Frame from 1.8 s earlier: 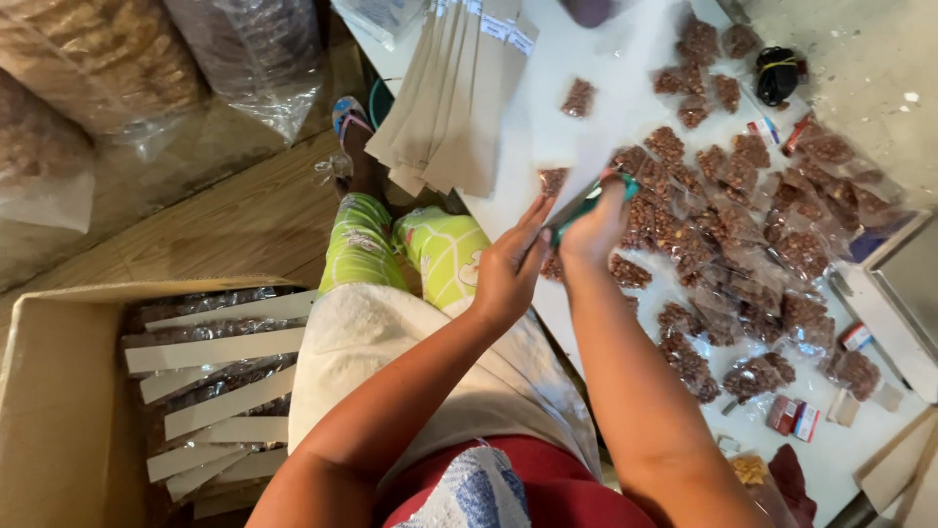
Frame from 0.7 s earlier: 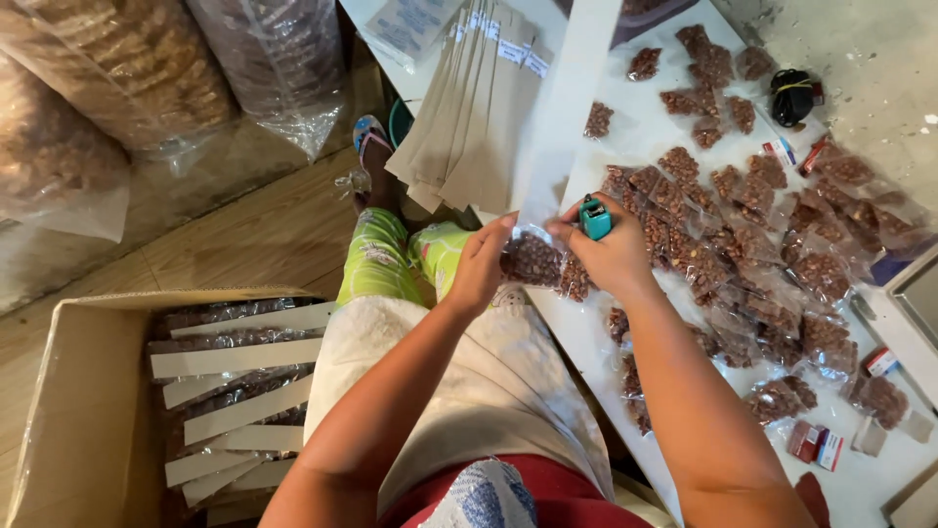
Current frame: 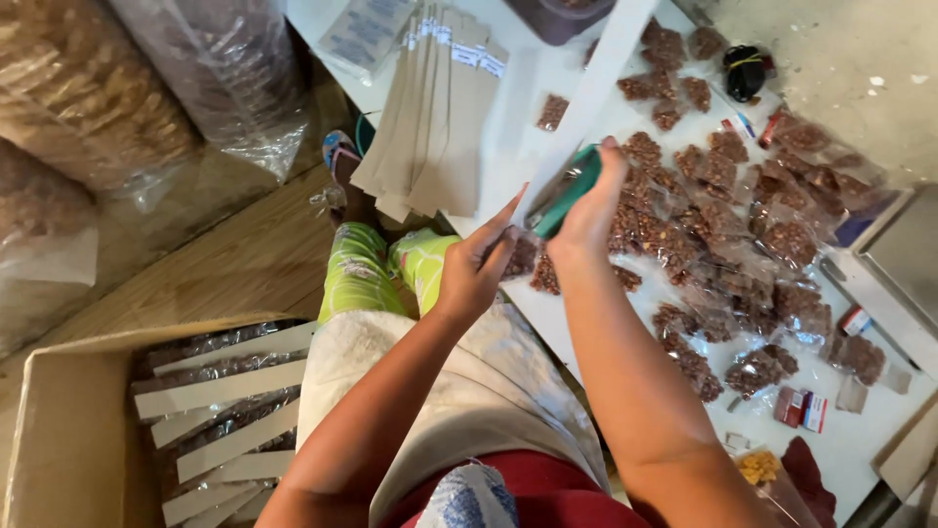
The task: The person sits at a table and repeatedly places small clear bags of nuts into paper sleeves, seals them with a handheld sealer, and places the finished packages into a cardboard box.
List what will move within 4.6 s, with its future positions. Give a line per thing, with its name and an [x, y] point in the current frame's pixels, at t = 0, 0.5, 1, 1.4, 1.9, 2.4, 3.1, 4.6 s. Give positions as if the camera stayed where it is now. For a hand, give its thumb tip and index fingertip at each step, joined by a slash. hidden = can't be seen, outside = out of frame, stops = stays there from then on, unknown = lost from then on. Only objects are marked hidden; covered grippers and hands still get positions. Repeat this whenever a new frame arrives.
teal stapler: [564, 192] [568, 198] [666, 193] [602, 236] [595, 207] [583, 203] [645, 222] [606, 183]
labeled cardboard strip: [583, 100] [629, 136] [511, 167] [524, 133] [565, 118] [654, 114] [503, 212] [511, 234]
small bag of nuts: [517, 255] [525, 258] [499, 290] [504, 282] hidden hidden hidden hidden
small bag of nuts: hidden hidden hidden [558, 287] [530, 256] [548, 263] [501, 295] hidden
small bag of nuts: hidden hidden hidden hidden hidden hidden [614, 230] [516, 301]
left hand: [508, 239]/[517, 204] [512, 238]/[525, 200] [482, 245]/[488, 240] [512, 247]/[505, 229] [517, 235]/[520, 210] [544, 241]/[555, 195] [506, 271]/[493, 259] [507, 275]/[507, 267]
right hand: [610, 130]/[571, 140] [609, 159]/[567, 177] [645, 209]/[668, 203] [571, 253]/[574, 243] [562, 206]/[570, 202] [630, 151]/[584, 179] [619, 253]/[632, 224] [592, 197]/[616, 181]

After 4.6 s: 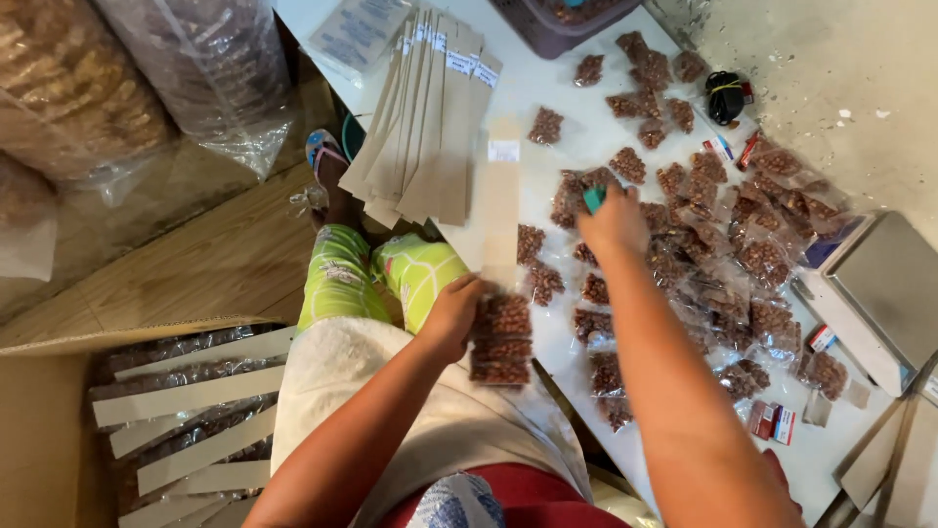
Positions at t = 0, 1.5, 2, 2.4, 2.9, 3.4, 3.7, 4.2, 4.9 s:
teal stapler: [595, 199] [528, 238] [564, 242] [543, 252] [565, 228] [546, 230] [609, 255] [583, 276] [572, 225]
labeled cardboard strip: [501, 246] [527, 239] [485, 240] [496, 240] [512, 227] [527, 243] [499, 269] [491, 259] [515, 246]
small bag of nuts: [575, 198] [511, 298] [485, 296] hidden hidden hidden hidden hidden hidden
small bag of nuts: [528, 243] hidden [531, 245] [495, 290] [504, 280] [519, 290] [504, 291] [495, 288] hidden
small bag of nuts: [544, 282] [544, 282] [544, 282] [544, 282] [544, 282] [544, 282] [544, 282] [545, 286] [511, 283]
left hand: [496, 287]/[496, 279] [502, 276]/[502, 239] [481, 263]/[479, 263] [489, 254]/[494, 243] [491, 254]/[494, 239] [506, 265]/[512, 242] [486, 262]/[489, 262] [494, 266]/[489, 255] [501, 257]/[502, 241]
right hand: [581, 212]/[604, 198] [559, 191]/[549, 193] [551, 259]/[560, 262] [515, 291]/[519, 271] [539, 215]/[545, 226] [561, 168]/[547, 171] [583, 272]/[589, 276] [565, 307]/[567, 289] [533, 228]/[551, 226]

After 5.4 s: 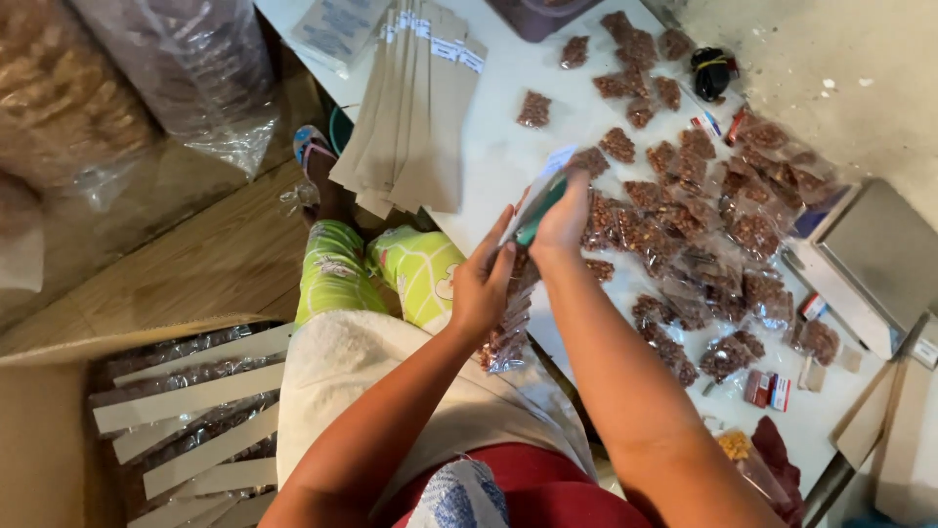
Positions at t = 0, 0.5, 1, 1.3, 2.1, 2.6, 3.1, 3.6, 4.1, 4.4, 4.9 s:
teal stapler: [539, 210] [581, 240] [566, 244] [590, 217] [574, 199] [549, 210] [594, 267] [578, 238] [557, 190] [570, 179] [545, 186]
labeled cardboard strip: [523, 242] [480, 266] [480, 261] [478, 260] [504, 249] [516, 270] [481, 251] [471, 252] [503, 249] [504, 251] [513, 256]
small bag of nuts: [520, 270] [486, 273] [485, 276] [484, 276] hidden hidden hidden hidden hidden hidden hidden
small bag of nuts: [596, 270] [587, 270] [580, 270] [571, 232] [507, 259] [524, 266] [486, 249] [475, 248] hidden hidden hidden
small bag of nuts: hidden hidden hidden [582, 268] [582, 268] [582, 268] [582, 268] [544, 239] [507, 243] [509, 244] [523, 253]
left hand: [508, 250]/[508, 211] [471, 249]/[474, 242] [483, 240]/[478, 240] [479, 239]/[471, 232] [497, 234]/[497, 216] [516, 245]/[517, 208] [475, 226]/[470, 219] [465, 220]/[462, 207] [490, 201]/[503, 194] [497, 218]/[497, 198] [512, 230]/[517, 185]
right hand: [567, 164]/[547, 181] [561, 259]/[585, 255] [576, 258]/[559, 234] [568, 241]/[576, 228] [560, 162]/[554, 185] [580, 152]/[556, 164] [585, 283]/[597, 259] [562, 259]/[571, 263] [514, 213]/[531, 204] [533, 184]/[539, 180] [577, 133]/[558, 159]

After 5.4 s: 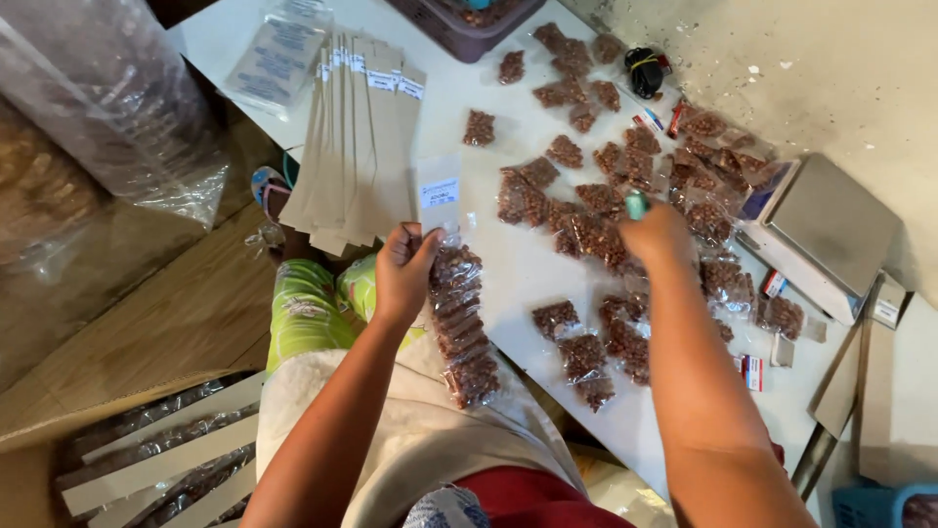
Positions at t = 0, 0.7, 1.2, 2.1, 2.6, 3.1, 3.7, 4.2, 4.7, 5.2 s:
teal stapler: [636, 207] [571, 242] [526, 195] [610, 220] [621, 245] [633, 269] [619, 258] [509, 191] [534, 219] [465, 253]
labeled cardboard strip: [454, 282] [463, 276] [469, 278] [397, 348] outside hidden hidden hidden hidden hidden
labeled cardboard strip: hidden hidden hidden hidden hidden hidden [399, 143] [391, 132] [389, 159] [338, 171]
small bag of nuts: hidden [509, 288] [478, 247] [416, 363] hidden hidden hidden hidden hidden hidden
small bag of nuts: hidden hidden hidden hidden hidden hidden [527, 195] [530, 184] [457, 235] [441, 275]
left hand: [438, 235]/[433, 237] [469, 224]/[462, 203] [458, 218]/[459, 199] [378, 340]/[377, 335] outside [269, 485]/[264, 470] [433, 215]/[404, 182] [410, 219]/[373, 186] [388, 226]/[384, 214] [375, 277]/[380, 268]
right hand: [620, 230]/[630, 230] [541, 278]/[539, 247] [474, 214]/[495, 197] [584, 163]/[550, 159] unknown

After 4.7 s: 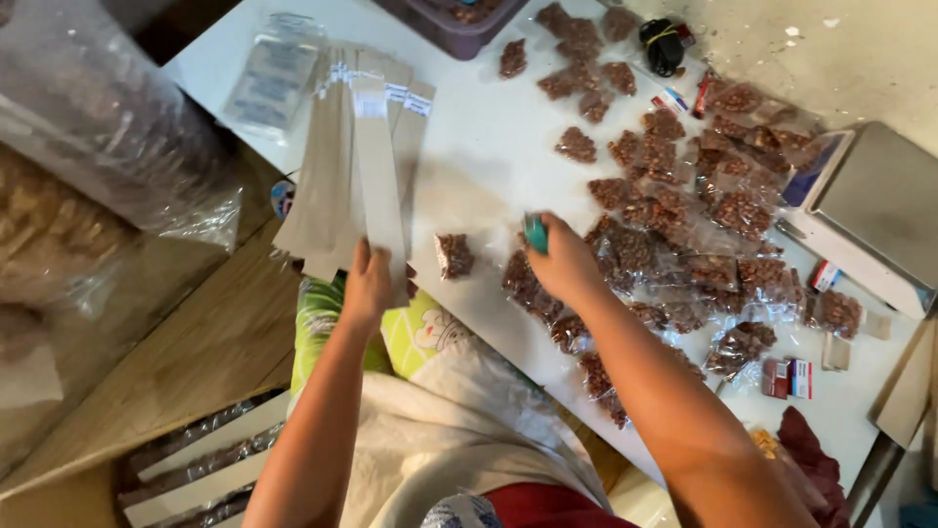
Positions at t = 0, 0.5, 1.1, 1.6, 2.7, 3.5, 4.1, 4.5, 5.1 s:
teal stapler: [535, 233] [461, 278] [524, 296] [533, 289] [557, 239] [508, 266] [495, 270] [476, 287] [679, 266]
labeled cardboard strip: [378, 183] [322, 206] [441, 212] [457, 193] [378, 199] [441, 170] [471, 176] [485, 185] [448, 226]
small bag of nuts: [454, 255] [438, 302] [478, 351] [466, 345] [433, 346] hidden hidden hidden hidden
small bag of nuts: hidden hidden hidden hidden [522, 259] [461, 328] [460, 339] [457, 345] [461, 366]
left hand: [384, 251]/[381, 237] [371, 308]/[378, 296] [460, 323]/[463, 307] [449, 326]/[449, 303] [419, 319]/[422, 313] [439, 318]/[439, 285] [436, 330]/[431, 285] [440, 334]/[436, 289] [454, 322]/[456, 325]
right hand: [526, 252]/[526, 229] [455, 312]/[456, 289] [477, 323]/[497, 308] [517, 270]/[515, 274] [540, 270]/[550, 260] [463, 284]/[487, 275] [522, 223]/[478, 237] [498, 234]/[473, 244] [645, 276]/[679, 277]

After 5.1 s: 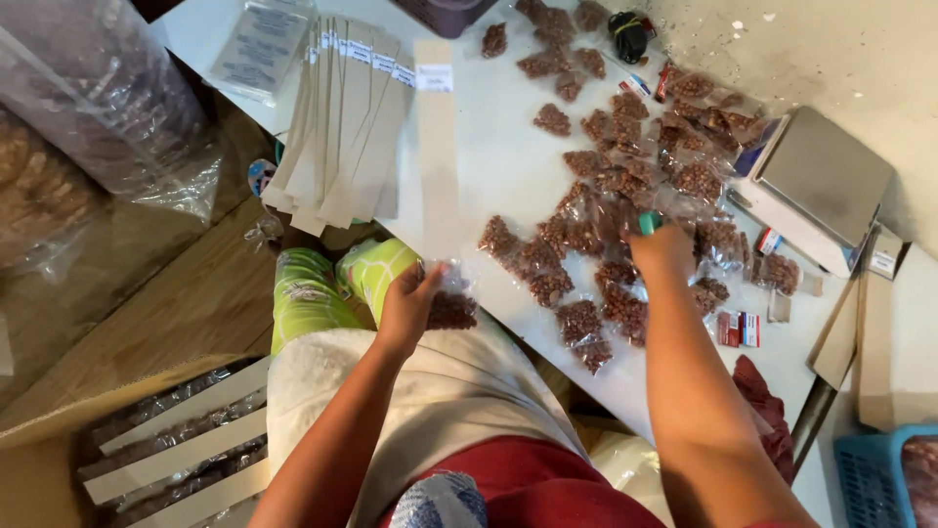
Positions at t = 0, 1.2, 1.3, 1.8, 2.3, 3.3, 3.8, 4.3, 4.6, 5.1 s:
teal stapler: [648, 223] [501, 202] [499, 202] [582, 200] [525, 310] [491, 358] [484, 356] [479, 355] [477, 352] [500, 334]
labeled cardboard strip: [440, 176] [512, 108] [523, 123] [448, 222] stops
small bag of nuts: hidden [475, 262] [477, 264] [462, 314] [456, 295] stops
row of metal staples: [682, 337] [682, 337] [682, 337] [682, 337] [682, 337] [688, 347] [690, 352] [697, 344] [692, 342] [614, 317]
left hand: [445, 265]/[445, 271] [455, 247]/[457, 213] [462, 248]/[464, 210] [459, 276]/[445, 274] [513, 295]/[507, 274] [452, 362]/[467, 357] [448, 360]/[460, 359] [441, 360]/[454, 358] [440, 359]/[455, 358] [458, 337]/[473, 333]
right hand: [618, 231]/[648, 235] [522, 138]/[496, 159] [525, 141]/[494, 157] [546, 214]/[595, 204] [513, 273]/[522, 287] [706, 351]/[706, 346] [679, 357]/[691, 351] [707, 356]/[708, 344] [705, 351]/[704, 343] [614, 331]/[619, 317]

